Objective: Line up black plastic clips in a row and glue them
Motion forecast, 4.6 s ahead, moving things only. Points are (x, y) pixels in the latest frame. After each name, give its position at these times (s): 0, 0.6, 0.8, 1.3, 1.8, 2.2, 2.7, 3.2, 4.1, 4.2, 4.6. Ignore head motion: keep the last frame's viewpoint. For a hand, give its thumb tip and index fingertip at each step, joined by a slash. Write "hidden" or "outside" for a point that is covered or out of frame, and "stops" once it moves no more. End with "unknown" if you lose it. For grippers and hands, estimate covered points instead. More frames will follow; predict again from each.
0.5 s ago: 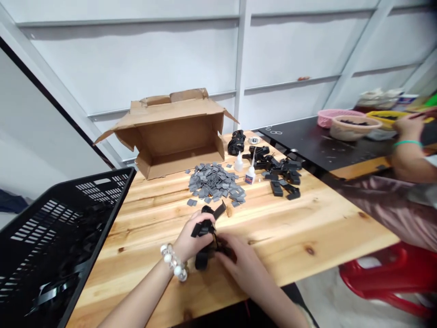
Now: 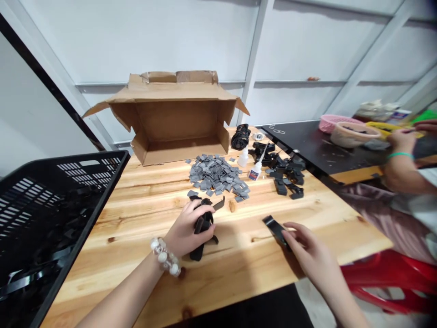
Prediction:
black plastic clip: (276, 231) (297, 232) (297, 232) (297, 232) (276, 223) (241, 239) (241, 246) stops
black plastic clip: hidden (217, 214) (247, 205) (295, 223) (281, 217) (268, 225) (251, 236) stops
black plastic clip: hidden hidden hidden hidden hidden hidden (246, 203) (268, 228) (262, 226) (261, 229) (259, 235)
left hand: (212, 225)/(216, 215) (214, 232)/(226, 221) (214, 230)/(225, 214) (212, 224)/(217, 212) (210, 217)/(207, 202) (202, 209)/(200, 199) (204, 210)/(202, 202) (204, 211)/(204, 204) (203, 211)/(203, 207) (203, 212)/(203, 207) (199, 206)/(198, 203)
right hand: (283, 231)/(282, 227) (223, 211)/(218, 217) (248, 210)/(249, 216) (297, 214)/(290, 217) (275, 239)/(268, 229) (232, 243)/(228, 225) (252, 217)/(242, 216) (278, 240)/(275, 237) (274, 238)/(263, 236) (275, 238)/(261, 228) (269, 236)/(256, 227)

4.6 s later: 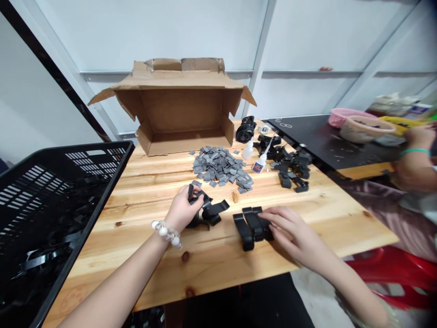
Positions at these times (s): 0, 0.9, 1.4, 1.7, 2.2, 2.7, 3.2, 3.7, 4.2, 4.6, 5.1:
bunch of black plastic clips: (204, 209) (199, 205) (200, 205) (200, 204) (196, 200) (201, 202) (200, 202) (202, 201) (206, 201) hidden hidden
black plastic clip: hidden (216, 210) (279, 211) (277, 221) stops
black plastic clip: hidden hidden hidden hidden hidden (288, 203) (289, 210) (290, 216) stops
black plastic clip: hidden hidden hidden hidden hidden (196, 227) (196, 227) (252, 192) (302, 214) stops
black plastic clip: hidden hidden hidden hidden hidden hidden hidden hidden hidden (214, 206) (287, 184)
left hand: (203, 195)/(201, 193) (203, 190)/(201, 192) (203, 190)/(200, 193) (203, 188)/(200, 192) (202, 188)/(201, 195) (203, 187)/(200, 198) (201, 183)/(199, 195) (203, 192)/(200, 192) (221, 205)/(217, 201) (221, 202)/(213, 205) (208, 201)/(208, 197)
right hand: (272, 226)/(259, 216) (226, 213)/(219, 206) (283, 208)/(269, 204) (288, 212)/(263, 208) (198, 218)/(193, 218) (302, 210)/(286, 211) (256, 224)/(244, 211) (255, 184)/(251, 184) (288, 197)/(289, 199) (227, 221)/(218, 209) (295, 191)/(294, 187)

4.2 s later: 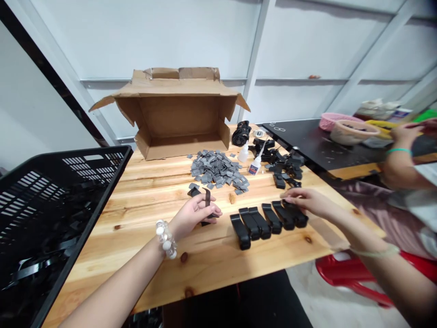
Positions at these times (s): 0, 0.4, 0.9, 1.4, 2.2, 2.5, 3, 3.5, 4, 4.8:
black plastic clip: (240, 231) (240, 231) (240, 231) (240, 231) (240, 231) (240, 231) (243, 231) (252, 225) (250, 227) (262, 233)
black plastic clip: (250, 224) (250, 224) (250, 224) (250, 224) (250, 224) (250, 224) (250, 224) (264, 222) (263, 225) (277, 232)
black plastic clip: (260, 222) (260, 222) (260, 222) (260, 222) (260, 222) (260, 222) (260, 222) (260, 222) (271, 223) (288, 229)
black plastic clip: (272, 219) (272, 219) (272, 219) (272, 219) (272, 219) (272, 219) (272, 219) (286, 215) (278, 221) (296, 226)
black plastic clip: (283, 215) (283, 215) (283, 215) (283, 215) (283, 215) (283, 215) (283, 215) (298, 215) (286, 219) (305, 224)
black plastic clip: (296, 213) (295, 213) (295, 213) (295, 213) (295, 213) (295, 213) (295, 213) (307, 215) (293, 217) (314, 222)
black plastic clip: hidden (211, 207) (280, 184) (303, 209) (304, 211) (304, 212) (303, 213) (302, 213) (302, 214) (325, 219)
black plastic clip: hidden hidden (205, 212) (205, 214) (224, 232) (224, 232) (232, 233) (239, 224) (238, 228) (252, 234)
black plastic clip: hidden hidden hidden (204, 195) (207, 197) (205, 209) (224, 233) (225, 218) (229, 222) (243, 227)
left hand: (218, 206)/(214, 202) (218, 202)/(211, 206) (206, 202)/(206, 199) (202, 200)/(202, 200) (204, 204)/(209, 196) (206, 216)/(206, 205) (235, 250)/(227, 218) (252, 242)/(253, 218) (264, 241)/(258, 223) (280, 241)/(279, 233)
right hand: (282, 197)/(283, 199) (224, 221)/(216, 210) (287, 190)/(286, 187) (310, 213)/(309, 212) (313, 216)/(304, 213) (314, 216)/(305, 214) (312, 218)/(304, 215) (296, 229)/(283, 207) (289, 233)/(278, 220) (314, 228)/(299, 216)

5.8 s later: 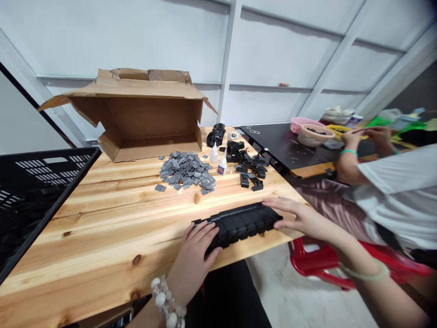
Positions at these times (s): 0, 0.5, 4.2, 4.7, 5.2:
black plastic clip: (216, 231) (224, 229) (233, 224) stops
black plastic clip: (225, 229) (232, 227) (245, 220) stops
black plastic clip: (234, 226) (241, 224) (251, 218) stops
black plastic clip: (242, 223) (250, 222) (257, 216) stops
black plastic clip: (251, 220) (258, 219) (263, 214) stops
black plastic clip: (260, 218) (266, 216) (270, 213) stops
black plastic clip: (270, 215) (273, 214) (279, 210) stops
black plastic clip: (208, 233) (216, 232) (225, 227) stops
black plastic clip: (199, 227) (207, 227) (216, 230) stops
bunch of black plastic clips: hidden hidden outside (133, 197) (146, 197)
left hand: (218, 246)/(220, 230) (229, 241)/(230, 228) outside (137, 202)/(140, 182) (153, 185)/(155, 181)
right hand: (271, 226)/(260, 204) (277, 222)/(270, 215) (134, 279)/(126, 283) (154, 255)/(146, 230) (167, 234)/(162, 234)

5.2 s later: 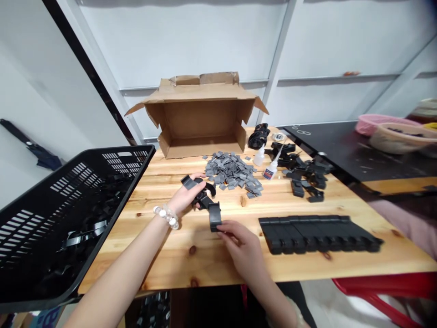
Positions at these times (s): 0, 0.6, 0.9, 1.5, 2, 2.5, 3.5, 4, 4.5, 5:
bunch of black plastic clips: (200, 192) (202, 189) (197, 186) (191, 187) (191, 187) (192, 187) (198, 195) (196, 200) hidden hidden
black plastic clip: (215, 217) (240, 242) (235, 225) stops
black plastic clip: hidden hidden hidden (208, 203) (210, 199) (237, 206) (233, 217) stops
black plastic clip: hidden hidden hidden hidden hidden hidden hidden (217, 200) (205, 245) (206, 237)
left hand: (209, 183)/(206, 178) (207, 181)/(206, 183) (206, 184)/(205, 183) (198, 186)/(199, 188) (199, 184)/(200, 186) (200, 185)/(201, 187) (205, 199)/(211, 193) (204, 185)/(208, 188) (196, 190)/(200, 192) (201, 195)/(212, 189)
right hand: (222, 232)/(216, 230) (254, 228)/(247, 235) (229, 205)/(220, 204) (224, 213)/(219, 219) (221, 196)/(219, 198) (247, 201)/(247, 205) (211, 197)/(210, 191) (215, 195)/(215, 187) (209, 242)/(219, 242) (212, 244)/(205, 239)

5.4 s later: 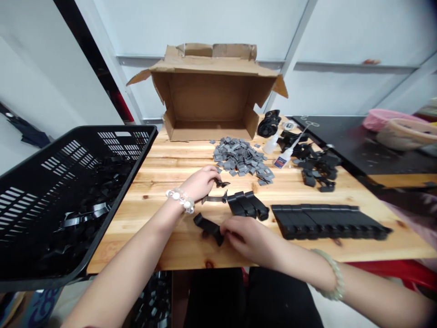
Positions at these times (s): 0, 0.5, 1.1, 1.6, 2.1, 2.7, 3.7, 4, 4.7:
black plastic clip: (236, 206) (236, 206) (236, 206) (236, 206) (236, 206) (236, 206) (243, 211) (241, 212) (265, 221)
black plastic clip: (247, 205) (247, 205) (247, 205) (247, 205) (247, 205) (247, 205) (248, 206) (247, 210) (269, 217)
black plastic clip: (209, 228) (206, 234) (206, 234) (206, 234) (203, 225) (212, 217) (206, 222) (216, 223) (231, 218)
black plastic clip: (214, 199) (213, 197) (222, 197) (216, 209) (214, 208) (221, 208) (229, 220) (229, 222) (246, 217)
black plastic clip: hidden hidden hidden hidden hidden (198, 199) (184, 209) stops
black plastic clip: (221, 183) (214, 180) (215, 178) (215, 175) (217, 186) (213, 182) stops
left hand: (212, 179)/(222, 182) (219, 182)/(222, 183) (211, 178)/(218, 179) (214, 181)/(220, 175) (219, 181)/(223, 185) (203, 192)/(205, 193) (211, 230)/(208, 218) (225, 233)/(220, 216) (247, 228)/(249, 221)
right hand: (231, 235)/(222, 240) (225, 198)/(221, 197) (231, 195)/(229, 197) (222, 208)/(226, 215) (211, 235)/(215, 235) (226, 222)/(221, 220) (259, 217)/(244, 206) (256, 222)/(245, 214) (272, 233)/(264, 225)

